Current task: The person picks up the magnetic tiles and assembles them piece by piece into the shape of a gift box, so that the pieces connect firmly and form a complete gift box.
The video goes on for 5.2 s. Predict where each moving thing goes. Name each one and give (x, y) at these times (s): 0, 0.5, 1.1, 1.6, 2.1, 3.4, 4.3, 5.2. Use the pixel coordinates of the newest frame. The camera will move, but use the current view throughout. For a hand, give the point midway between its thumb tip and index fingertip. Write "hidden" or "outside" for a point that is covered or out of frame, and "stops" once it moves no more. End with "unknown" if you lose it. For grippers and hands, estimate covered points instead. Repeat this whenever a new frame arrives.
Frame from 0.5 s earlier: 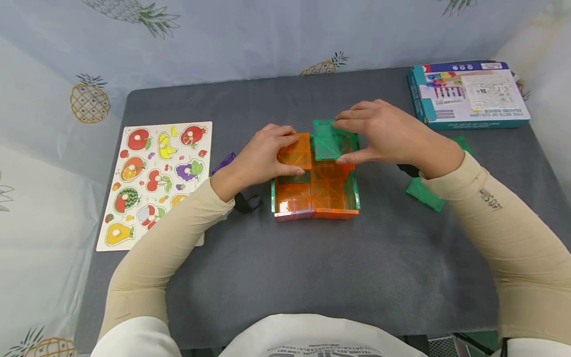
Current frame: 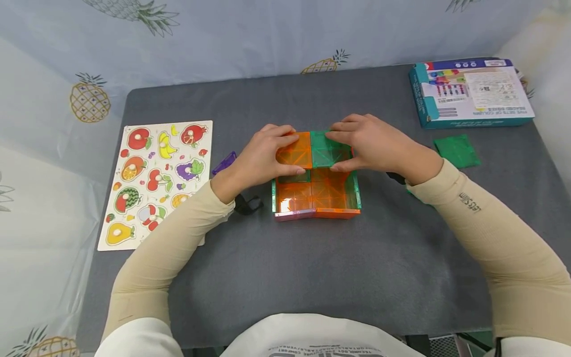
green square magnetic tile: (457, 152) (457, 152) (456, 147) (456, 145) (376, 151) (292, 191) stops
left hand: (303, 153) (299, 156) (296, 158) (292, 156) (277, 142) (281, 149) (289, 156) (287, 156)
right hand: (331, 152) (420, 132) (459, 149) (457, 149) (379, 157) (297, 190) (429, 191) (436, 188)

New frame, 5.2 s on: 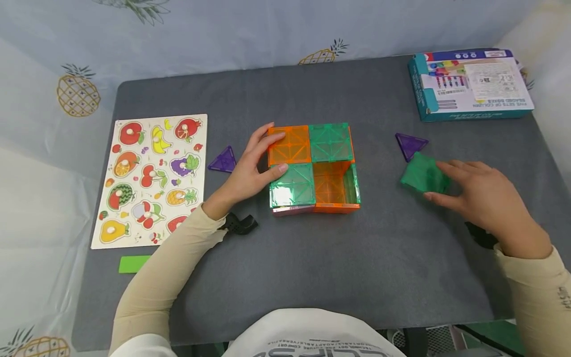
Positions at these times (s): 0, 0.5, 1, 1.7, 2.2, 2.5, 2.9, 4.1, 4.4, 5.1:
green square magnetic tile: (426, 176) (382, 170) (339, 185) stops
purple triangular magnetic tile: (224, 161) (224, 161) (224, 161) (228, 160) (230, 159) (236, 166) (273, 148) (286, 158) stops
purple triangular magnetic tile: (410, 145) (410, 145) (410, 145) (407, 146) (405, 146) (404, 154) (409, 164) (357, 140) (336, 156) (338, 156)
left hand: (284, 150) (284, 150) (282, 151) (259, 138) (234, 158) (241, 165) (275, 134) (288, 159) (289, 158) (278, 183)
right hand: (436, 183) (393, 181) (348, 191) (381, 156) (403, 145) (402, 153) (406, 166) (369, 145) (347, 164) (354, 197)

